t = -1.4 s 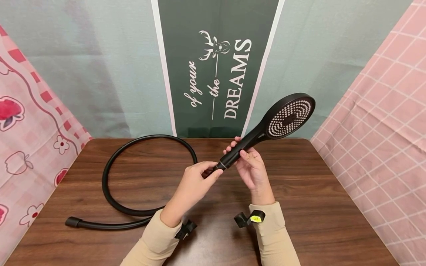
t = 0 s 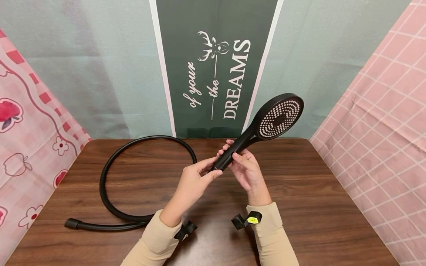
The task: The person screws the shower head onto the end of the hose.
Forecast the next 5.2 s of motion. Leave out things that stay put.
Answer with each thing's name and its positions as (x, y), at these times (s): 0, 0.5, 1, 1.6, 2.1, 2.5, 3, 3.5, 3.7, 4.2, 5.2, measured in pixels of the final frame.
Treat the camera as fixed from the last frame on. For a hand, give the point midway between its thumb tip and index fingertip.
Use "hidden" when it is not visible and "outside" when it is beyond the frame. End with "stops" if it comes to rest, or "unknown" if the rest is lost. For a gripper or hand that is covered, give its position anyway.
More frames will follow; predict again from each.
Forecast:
black handheld shower head: (258, 129) (260, 128) (259, 134) (258, 137) (253, 138) (248, 146) (245, 148) (244, 152) (243, 153) (240, 156) (238, 161)
left hand: (225, 166) (225, 165) (225, 166) (221, 166) (217, 168) (218, 174) (219, 178) (221, 177) (221, 177) (219, 178) (219, 182)
right hand: (235, 148) (235, 146) (262, 136) (295, 134) (297, 136) (292, 138) (286, 141) (282, 146) (280, 147) (275, 150) (270, 157)

